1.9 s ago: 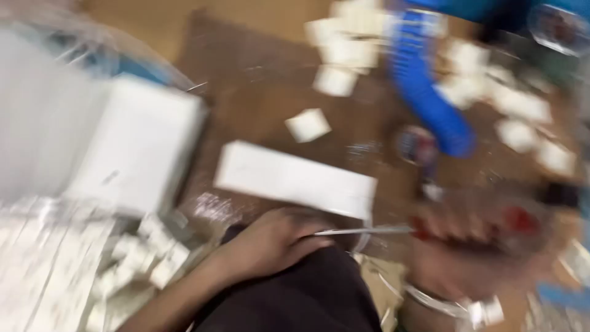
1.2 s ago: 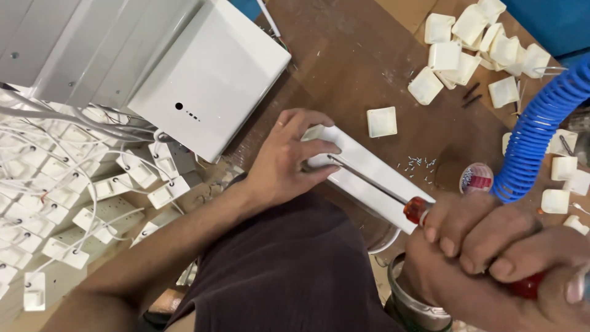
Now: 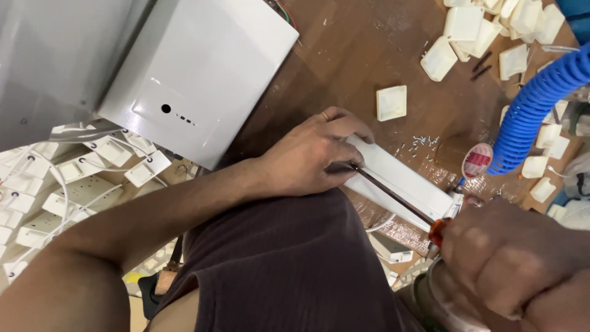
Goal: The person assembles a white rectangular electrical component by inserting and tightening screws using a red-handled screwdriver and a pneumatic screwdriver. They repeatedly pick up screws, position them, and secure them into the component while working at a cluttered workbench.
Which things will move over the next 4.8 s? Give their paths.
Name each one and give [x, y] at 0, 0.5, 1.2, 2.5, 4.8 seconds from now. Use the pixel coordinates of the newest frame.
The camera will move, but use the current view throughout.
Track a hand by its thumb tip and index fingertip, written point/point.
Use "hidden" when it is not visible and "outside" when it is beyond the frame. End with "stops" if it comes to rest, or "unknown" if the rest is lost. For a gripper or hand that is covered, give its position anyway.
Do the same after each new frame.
white rectangular electrical box: [396, 184] [382, 175] [386, 176] [411, 159] hidden
red-handled screwdriver: [447, 235] [474, 222] [490, 235] [400, 188] [405, 188]
left hand: [352, 179]/[357, 167] [342, 179]/[361, 168] [356, 180]/[362, 172] [360, 176]/[383, 164] unknown
right hand: [511, 328]/[523, 318] outside/[537, 273] outside/[520, 320] outside [466, 176]/[383, 155]

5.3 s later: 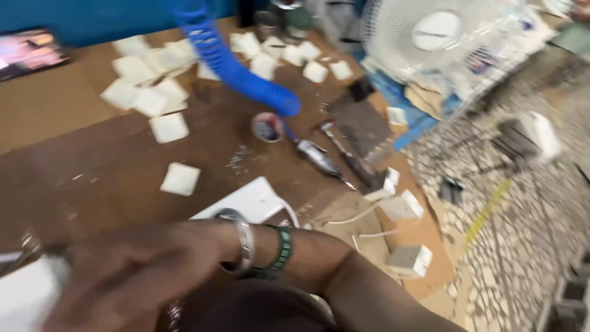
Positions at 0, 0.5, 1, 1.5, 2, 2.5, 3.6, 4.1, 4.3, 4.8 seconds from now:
white rectangular electrical box: [230, 210] [243, 244] [229, 237] [218, 244] [214, 240] [212, 239] [227, 250] [214, 248] [213, 249] [228, 239]
red-handled screwdriver: [191, 244] [193, 219] [179, 225] [175, 248] [199, 232] [185, 241] hidden [169, 281] [184, 268] [179, 261]
left hand: [224, 313]/[218, 303] [211, 264]/[203, 255] [203, 256]/[195, 251] [196, 265]/[186, 242] [185, 258]/[183, 238] [180, 258]/[182, 239] [200, 264]/[198, 249] [192, 259]/[182, 257] [192, 255]/[179, 258] [196, 257]/[182, 242]
right hand: outside [156, 195]/[181, 251] [176, 187]/[175, 209] [198, 199]/[197, 236] [221, 182]/[226, 210] [201, 198]/[216, 220] unknown

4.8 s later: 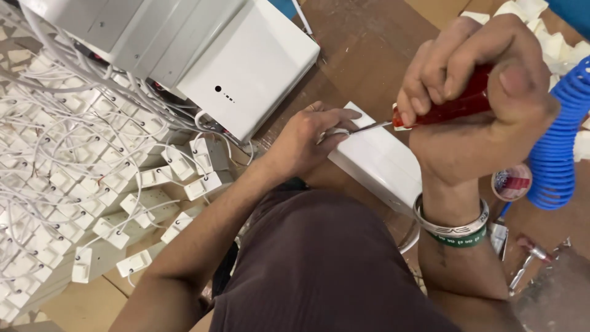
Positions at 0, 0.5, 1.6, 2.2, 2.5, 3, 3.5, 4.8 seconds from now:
white rectangular electrical box: [380, 161] [385, 170] [395, 172] [376, 170] [389, 175] [379, 174] [382, 173] [437, 156]
red-handled screwdriver: [424, 109] [475, 157] [430, 127] [435, 104] [447, 140] [448, 129] [440, 123] [573, 162]
left hand: [346, 141]/[359, 120] [347, 138]/[353, 122] [339, 131]/[351, 119] [352, 129]/[346, 117] [338, 141]/[343, 133] [353, 137]/[330, 130] [351, 135]/[346, 127] [349, 121]/[349, 108]
right hand: [513, 75]/[451, 97] [514, 97]/[443, 104] [390, 89]/[369, 113] [443, 53]/[386, 58] [424, 78]/[390, 129] [439, 67]/[381, 88] [427, 73]/[367, 109] outside

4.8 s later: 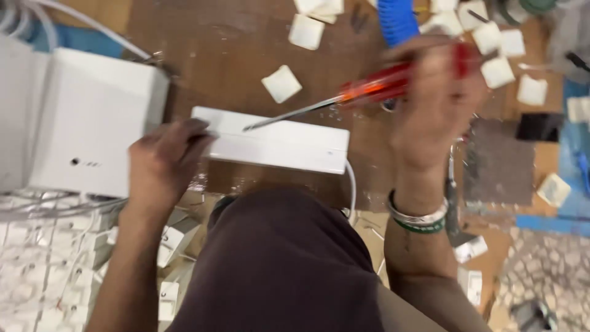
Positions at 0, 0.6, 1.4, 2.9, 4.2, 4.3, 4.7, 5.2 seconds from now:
white rectangular electrical box: [271, 141] [304, 144] stops
red-handled screwdriver: [369, 90] [461, 148] [443, 173] stops
silver pneumatic screwdriver: [426, 166] [426, 166] [426, 166] [423, 165] hidden hidden [419, 152] [380, 185]
left hand: [211, 138]/[202, 127] [197, 208]/[196, 200] [281, 180]/[279, 165] [305, 162]/[312, 150] [305, 201]/[316, 196] [303, 202]/[316, 198] [300, 200]/[315, 197] [300, 209]/[301, 185]
right hand: [434, 72]/[421, 67] [463, 161]/[471, 161] [355, 128]/[356, 122] [419, 165]/[430, 159] unknown

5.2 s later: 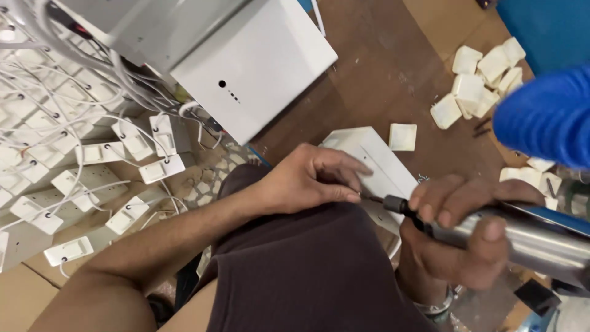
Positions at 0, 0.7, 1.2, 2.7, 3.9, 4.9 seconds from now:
white rectangular electrical box: [373, 175] [373, 175] [373, 166] [410, 171] [359, 161] [402, 144]
silver pneumatic screwdriver: [498, 235] [469, 199] [456, 218] [549, 281] [443, 262] [443, 262]
left hand: [355, 199]/[369, 178] [361, 171]/[386, 125] [360, 178]/[384, 127] [378, 132]/[378, 110] [354, 114]/[332, 114] [397, 186]/[432, 122]
right hand: [448, 225]/[507, 197] [435, 172]/[452, 156] [411, 183]/[428, 170] [524, 259]/[556, 268] [417, 173]/[393, 173] [406, 195]/[450, 175]

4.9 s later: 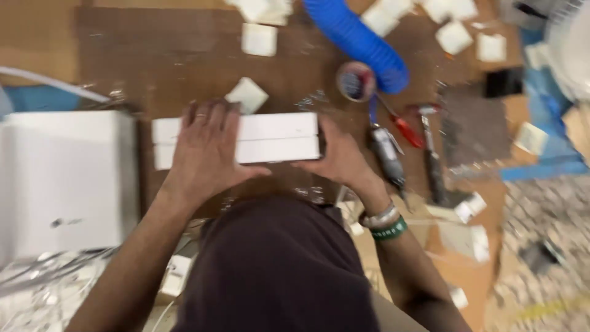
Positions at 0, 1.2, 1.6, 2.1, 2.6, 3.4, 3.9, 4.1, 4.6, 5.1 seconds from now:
white rectangular electrical box: [238, 140] [232, 145] [245, 156] [244, 159] [236, 145] [256, 166] [252, 166] [253, 160] [237, 148] [244, 153]
red-tipped mallet: [431, 155] [344, 99] [235, 101] [219, 102] [321, 82] [129, 134] [137, 136] [142, 128] [471, 96] [433, 141]
left hand: [268, 174]/[232, 107] [267, 175]/[238, 120] [271, 183]/[247, 127] [270, 186]/[245, 132] [267, 175]/[239, 120] [278, 195]/[257, 143] [274, 193]/[256, 141] [278, 186]/[256, 136] [267, 176]/[243, 121] [273, 180]/[245, 128]
right hand: [300, 163]/[316, 114] [366, 122]/[368, 95] [277, 120]/[265, 87] [260, 127]/[240, 97] [348, 114]/[347, 77] [196, 108]/[157, 101] [198, 107]/[162, 110] [200, 97]/[165, 98] [452, 130]/[469, 114] [410, 144]/[423, 139]

